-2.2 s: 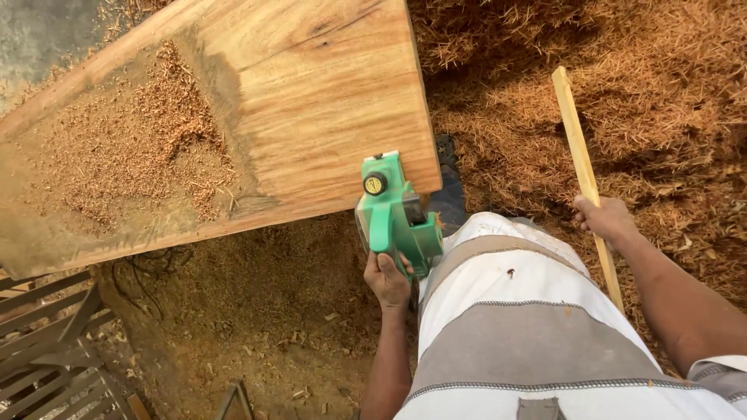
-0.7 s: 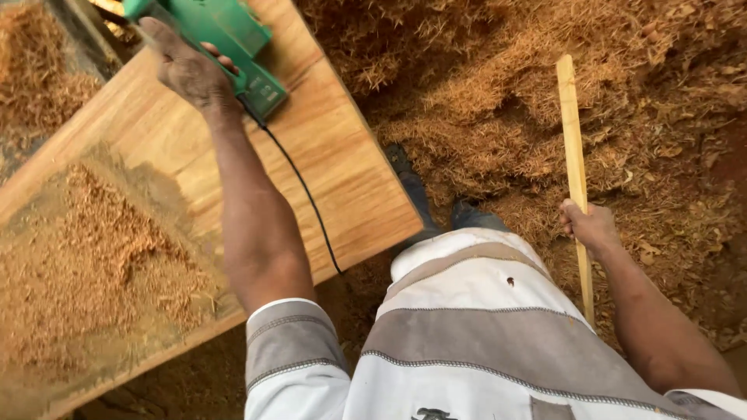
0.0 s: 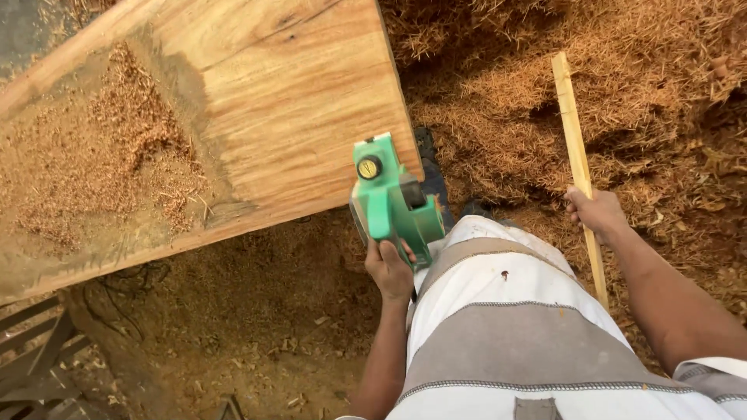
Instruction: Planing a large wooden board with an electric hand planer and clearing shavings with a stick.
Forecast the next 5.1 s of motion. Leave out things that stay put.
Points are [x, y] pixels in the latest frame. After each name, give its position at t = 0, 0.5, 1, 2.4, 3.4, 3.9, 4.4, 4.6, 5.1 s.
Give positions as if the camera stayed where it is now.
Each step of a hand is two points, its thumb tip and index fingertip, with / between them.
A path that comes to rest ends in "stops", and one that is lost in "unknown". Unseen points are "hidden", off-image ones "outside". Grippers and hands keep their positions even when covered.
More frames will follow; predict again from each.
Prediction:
green electric hand planer: [393, 203] [370, 142] [316, 8] [384, 167] outside outside [315, 36] [347, 134] [365, 200]
long flat wooden stick: [580, 177] [585, 176] [585, 161] [601, 180] [588, 135] [592, 146] [596, 190] [586, 172] [582, 158]
left hand: [383, 238]/[395, 233] [362, 174]/[378, 173] [292, 15]/[321, 40] [374, 194]/[398, 205] outside/[334, 18] outside [300, 31]/[331, 55] [340, 140]/[360, 152] [360, 220]/[381, 228]
right hand: [570, 193]/[567, 202] [573, 186]/[567, 195] [569, 171]/[564, 181] [588, 198]/[586, 209] [575, 156]/[567, 169] [576, 165]/[563, 177] [580, 198]/[570, 213] [572, 180]/[566, 193] [571, 169]/[568, 183]

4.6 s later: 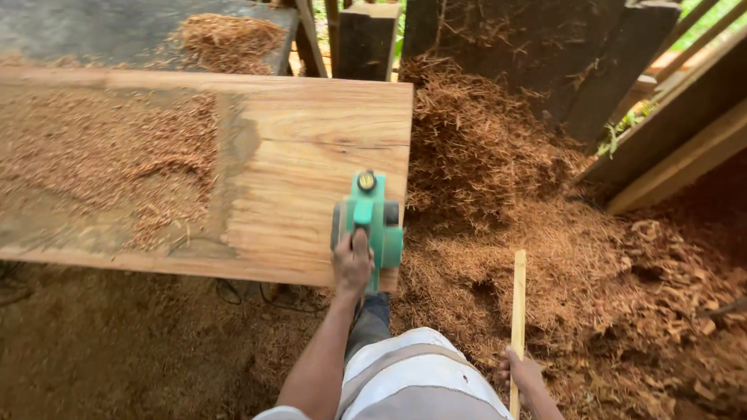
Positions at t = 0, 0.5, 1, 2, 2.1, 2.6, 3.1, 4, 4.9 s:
green electric hand planer: [368, 230] [358, 286] [362, 170] [358, 114] [350, 143] [319, 299] [321, 212] [327, 60] [329, 291]
long flat wooden stick: [517, 343] [516, 330] [524, 312] [516, 350] [511, 351] [491, 328] [493, 311] [480, 323] [475, 339]
left hand: [362, 231]/[368, 247] [349, 300]/[358, 317] [355, 164]/[364, 187] [354, 103]/[357, 126] [342, 136]/[346, 161] [298, 325]/[310, 324] [303, 221]/[309, 238] [309, 42]/[309, 59] [312, 317]/[323, 317]
right hand: [506, 347]/[500, 357] [507, 337]/[502, 349] [515, 314]/[507, 324] [499, 362]/[493, 372] [498, 365]/[492, 373] [482, 341]/[479, 351] [483, 316]/[477, 325] [467, 324]/[458, 335] [465, 343]/[463, 351]

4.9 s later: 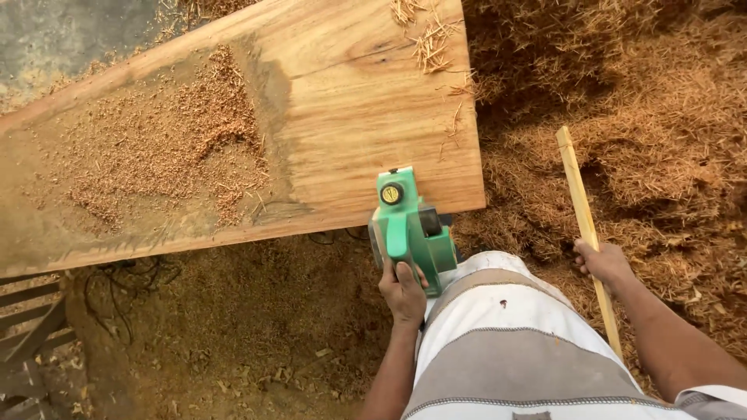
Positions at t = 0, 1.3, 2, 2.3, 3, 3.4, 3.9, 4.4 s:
green electric hand planer: [410, 231] outside [364, 106] [393, 216] [376, 103] outside outside [369, 184]
long flat wooden stick: [589, 238] [543, 126] [573, 235] [579, 235] [583, 185] [578, 188] [577, 222] [576, 230]
left hand: [400, 261]/[411, 256] outside [355, 101]/[372, 123] [395, 236]/[410, 238] [374, 104]/[387, 124] outside outside [357, 199]/[374, 215]
right hand: [577, 244]/[575, 253] [547, 135]/[557, 129] [576, 248]/[572, 254] [585, 246]/[579, 261] [586, 200]/[581, 213] [580, 203]/[571, 216] [578, 237]/[569, 251] [578, 243]/[574, 256]

